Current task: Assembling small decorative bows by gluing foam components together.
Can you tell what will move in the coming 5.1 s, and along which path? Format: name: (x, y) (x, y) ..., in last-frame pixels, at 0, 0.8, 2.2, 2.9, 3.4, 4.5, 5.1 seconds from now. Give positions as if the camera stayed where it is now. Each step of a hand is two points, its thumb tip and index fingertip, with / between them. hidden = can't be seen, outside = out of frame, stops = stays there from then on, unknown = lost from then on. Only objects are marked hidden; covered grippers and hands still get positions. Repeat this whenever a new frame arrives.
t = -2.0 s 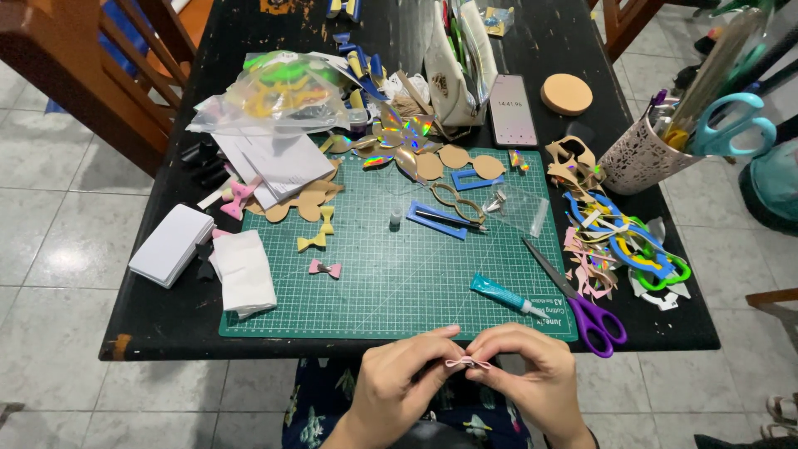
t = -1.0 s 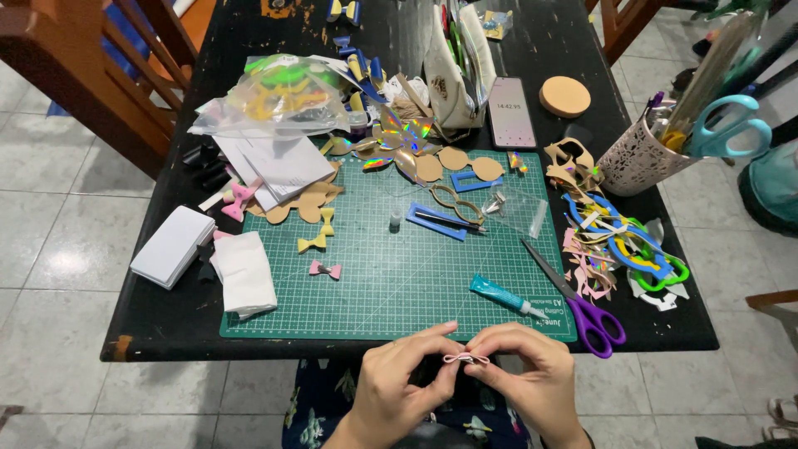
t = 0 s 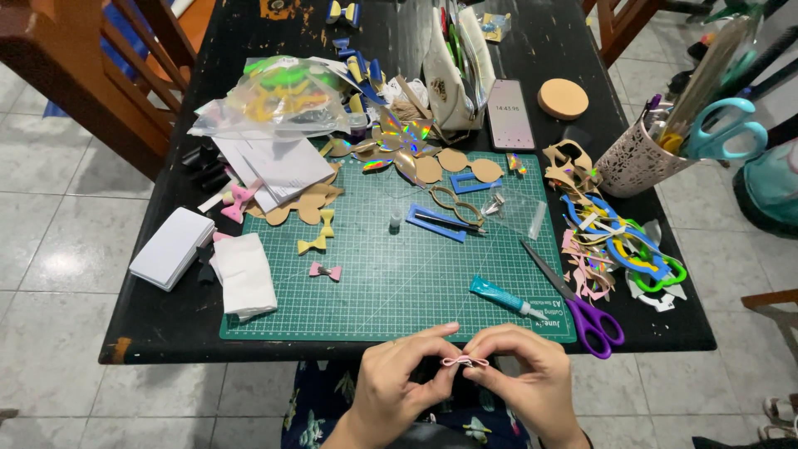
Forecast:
right hand: (462, 368)/(472, 360) (462, 368)/(472, 361) (462, 365)/(470, 361) (472, 363)/(471, 357) stops

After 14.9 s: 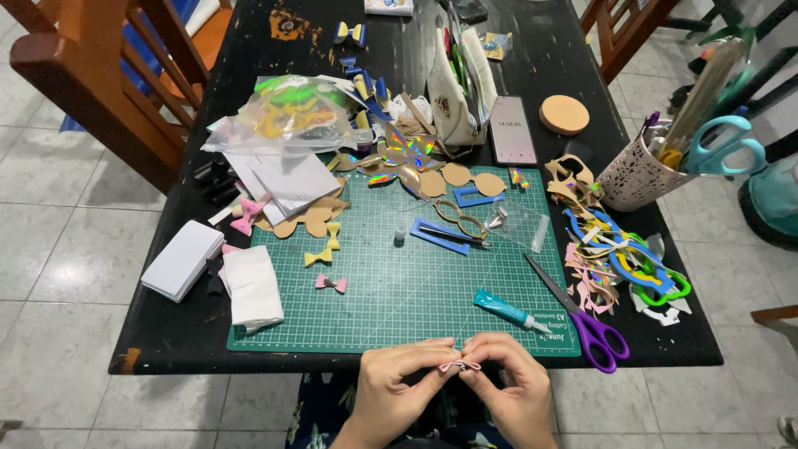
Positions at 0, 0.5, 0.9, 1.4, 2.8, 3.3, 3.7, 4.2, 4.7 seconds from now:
small pink foam bow: (460, 364) (459, 364) (452, 358) (449, 352) (414, 317) (409, 316) stops
left hand: (454, 363)/(457, 358) (454, 363)/(457, 358) (446, 356)/(450, 353) (447, 354)/(450, 349) (205, 258)/(172, 254) (204, 264)/(165, 248) (196, 264)/(170, 252) (172, 253)/(164, 281) (181, 265)/(188, 264)
right hand: (463, 368)/(467, 363) (464, 368)/(468, 363) (458, 360)/(463, 357) (455, 357)/(459, 350) (425, 333)/(432, 304) (421, 329)/(429, 304) (422, 328)/(429, 305) (423, 328)/(430, 306) (429, 317)/(434, 294)

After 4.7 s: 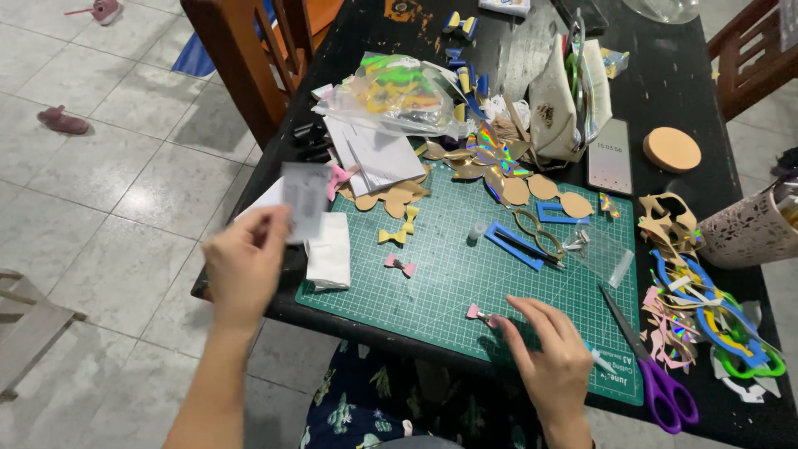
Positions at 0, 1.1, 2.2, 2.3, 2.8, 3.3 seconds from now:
white printed card: (303, 202) (396, 326) (431, 319) (432, 322) (445, 325) (455, 328)
small yellow foam bow: (410, 221) (413, 221) (477, 326) (481, 334) (488, 342) (486, 326)
left hand: (287, 213)/(290, 213) (388, 316)/(376, 342) (424, 315)/(438, 305) (426, 319)/(439, 309) (443, 326)/(461, 319) (449, 323)/(464, 316)
right hand: (500, 321)/(511, 300) (409, 212)/(418, 211) (482, 333)/(520, 320) (491, 346)/(533, 338) (493, 345)/(546, 356) (489, 329)/(531, 326)

